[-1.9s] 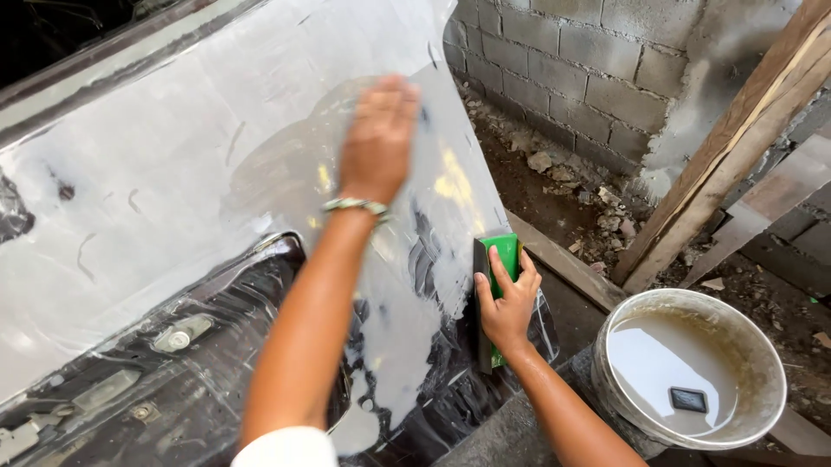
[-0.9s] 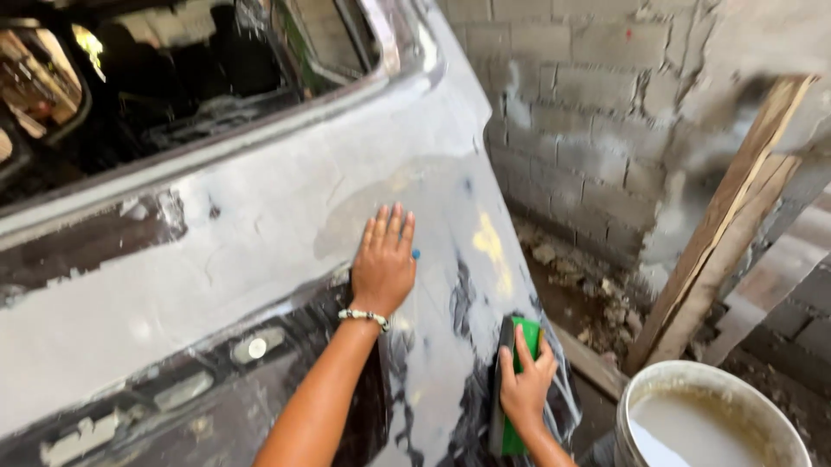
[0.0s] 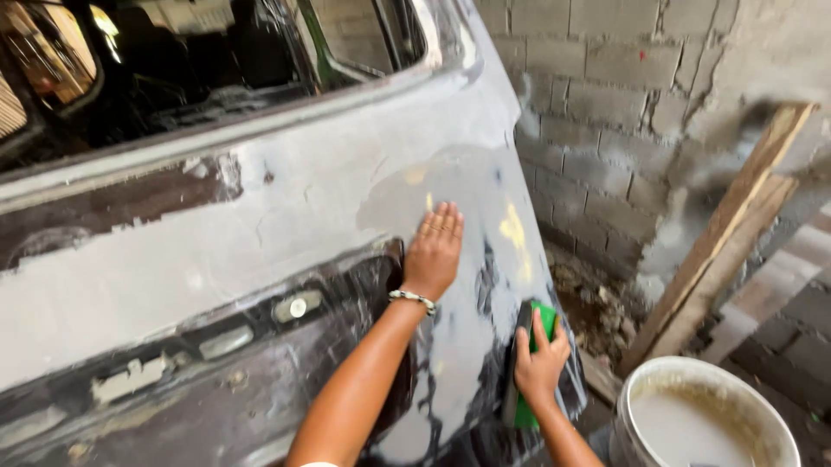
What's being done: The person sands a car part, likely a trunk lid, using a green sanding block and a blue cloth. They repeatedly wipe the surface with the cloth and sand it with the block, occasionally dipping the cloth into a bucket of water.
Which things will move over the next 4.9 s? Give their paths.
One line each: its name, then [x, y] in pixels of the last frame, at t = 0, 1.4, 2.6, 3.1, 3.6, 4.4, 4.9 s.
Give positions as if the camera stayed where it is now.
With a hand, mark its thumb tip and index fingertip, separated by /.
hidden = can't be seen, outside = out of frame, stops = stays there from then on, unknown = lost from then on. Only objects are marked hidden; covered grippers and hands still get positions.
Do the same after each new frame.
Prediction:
green sanding block with sandpaper: [530, 363] [533, 397] [705, 446] [715, 454] [725, 461] outside outside
blue cloth: hidden [449, 292] [687, 398] [705, 408] [723, 419] [436, 341] [468, 341]
left hand: [455, 240]/[464, 216] [469, 301]/[467, 265] [692, 392]/[674, 393] [693, 420]/[652, 403] [735, 420]/[730, 409] [448, 348]/[434, 319] [556, 288]/[561, 258]
right hand: [520, 334]/[537, 312] [529, 364]/[543, 341] [682, 394]/[676, 409] unknown

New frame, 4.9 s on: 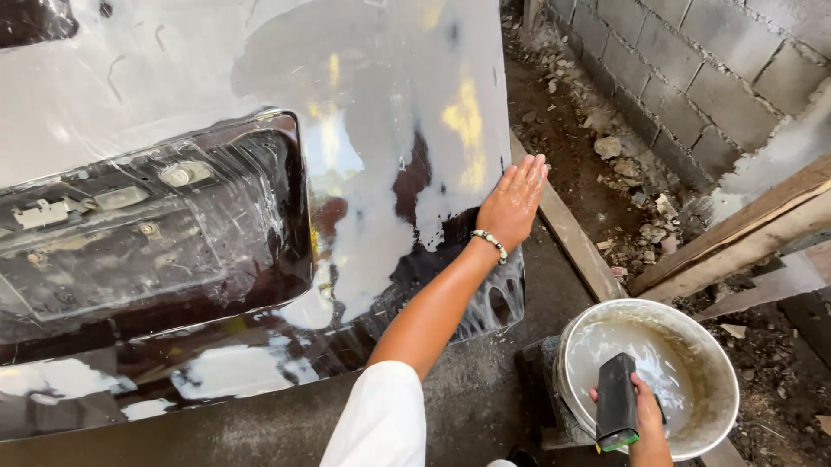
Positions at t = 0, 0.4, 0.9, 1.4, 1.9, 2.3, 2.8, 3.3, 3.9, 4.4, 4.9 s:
green sanding block with sandpaper: [617, 402] [614, 402] [607, 404] [490, 308] [517, 319] [492, 327] [508, 336] [556, 363] [486, 374] [506, 386] [530, 389]
blue cloth: [402, 239] [430, 243] [316, 307] [323, 315] [329, 322] [334, 327] [466, 318] [396, 334] [318, 351] [371, 296] [443, 221]
left hand: [521, 200]/[537, 166] [418, 245]/[432, 216] [323, 316]/[314, 292] [486, 282]/[496, 254] [487, 298]/[502, 277] [341, 335]/[339, 312] [455, 325]/[469, 305] [512, 312]/[529, 290] [300, 371]/[325, 347] [440, 333]/[467, 314] [453, 240]/[457, 199]
right hand: [633, 375]/[609, 373] [637, 375]/[615, 371] [622, 378]/[622, 369] [496, 290]/[517, 262] [522, 296]/[540, 275] [496, 305]/[512, 283] [511, 311]/[519, 287] [566, 338]/[572, 313] [485, 349]/[488, 325] [509, 359]/[513, 335] [536, 358]/[541, 339]

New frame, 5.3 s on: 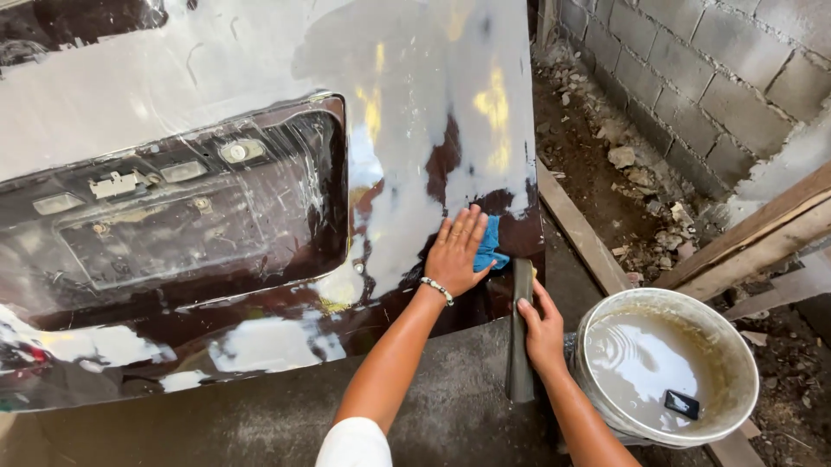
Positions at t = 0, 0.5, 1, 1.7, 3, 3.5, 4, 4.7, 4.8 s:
green sanding block with sandpaper: [521, 330] [459, 286] [446, 274] [448, 271] [459, 227] [492, 222] [450, 229] [489, 225] [473, 231]
blue cloth: [486, 244] [451, 247] [445, 236] [448, 229] [399, 121] stops
left hand: [493, 260]/[486, 215] [410, 248]/[408, 196] [424, 189]/[431, 145] [431, 225]/[449, 192] [390, 135]/[397, 106] stops
right hand: [521, 301]/[529, 276] [463, 265]/[479, 238] [456, 254]/[475, 234] [460, 250]/[476, 227] [457, 203]/[488, 186] [492, 189]/[521, 178] [454, 200]/[479, 186] [501, 188]/[537, 187] [484, 192]/[520, 185]

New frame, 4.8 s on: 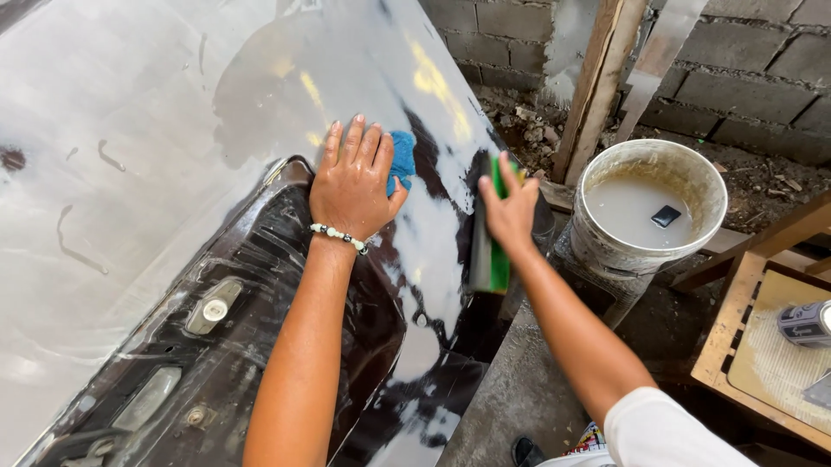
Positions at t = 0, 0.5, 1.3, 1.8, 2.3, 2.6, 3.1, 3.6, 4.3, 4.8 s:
green sanding block with sandpaper: [493, 226] [492, 225] [486, 201] [473, 233] [471, 246] [484, 228] [470, 251] [480, 216] [488, 206] [472, 241]
left hand: [396, 179]/[384, 137] [397, 175]/[387, 132] [399, 184]/[399, 143] stops
right hand: [482, 184]/[504, 159] [483, 181]/[495, 161] [477, 159]/[490, 142] [471, 183]/[482, 164] [466, 193]/[478, 171] [473, 186]/[486, 165] [461, 204]/[472, 179] [476, 163]/[486, 147] [480, 172]/[492, 149] [470, 199]/[481, 176]

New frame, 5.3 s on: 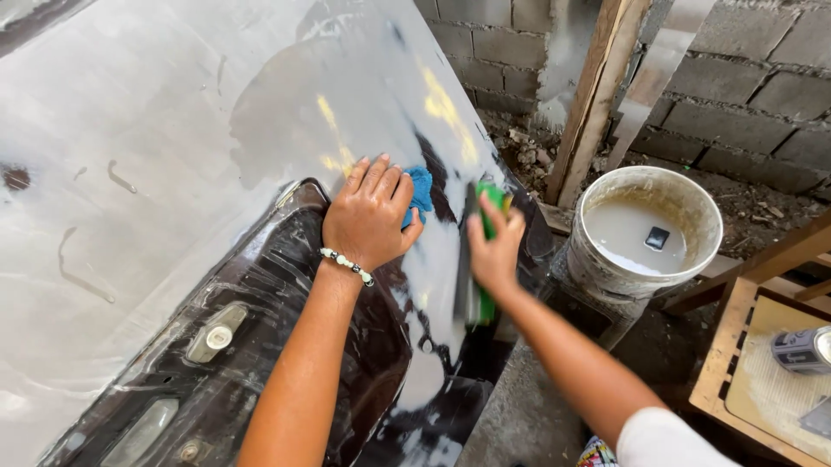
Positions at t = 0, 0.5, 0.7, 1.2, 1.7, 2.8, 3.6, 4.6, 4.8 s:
green sanding block with sandpaper: [480, 253] [489, 211] [478, 232] [460, 253] [470, 246] [487, 225] [518, 195] [477, 212] [488, 181]
right hand: [477, 211]/[487, 188] [490, 176]/[498, 157] [474, 195]/[484, 174] [456, 210]/[465, 182] [467, 204]/[475, 182] [482, 198]/[492, 178] [511, 160]/[523, 147] [470, 178]/[479, 153] [482, 148]/[490, 127]

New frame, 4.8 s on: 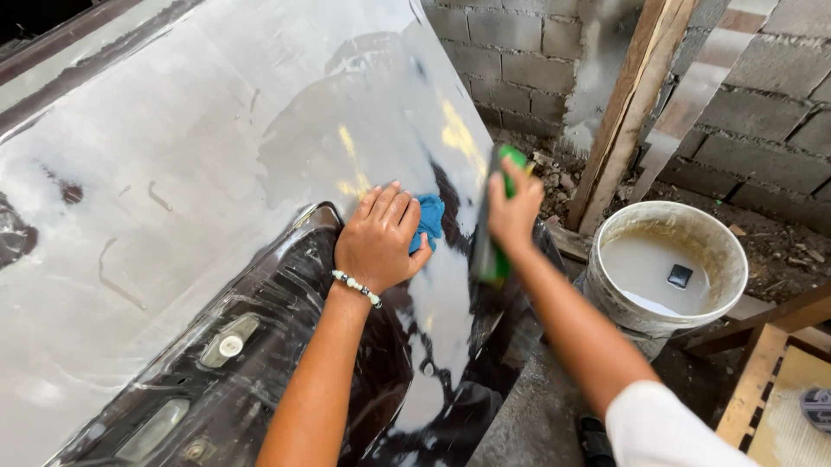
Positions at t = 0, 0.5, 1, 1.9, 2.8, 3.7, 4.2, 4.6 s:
green sanding block with sandpaper: [499, 215] [506, 193] [491, 196] [500, 218] [496, 239] [502, 247] [482, 265] [510, 226]
right hand: [495, 183]/[504, 163] [503, 168]/[511, 155] [478, 167]/[490, 144] [499, 187]/[510, 172] [492, 206]/[503, 187] [500, 215]/[512, 198] [476, 233]/[487, 209] [510, 190]/[524, 176]

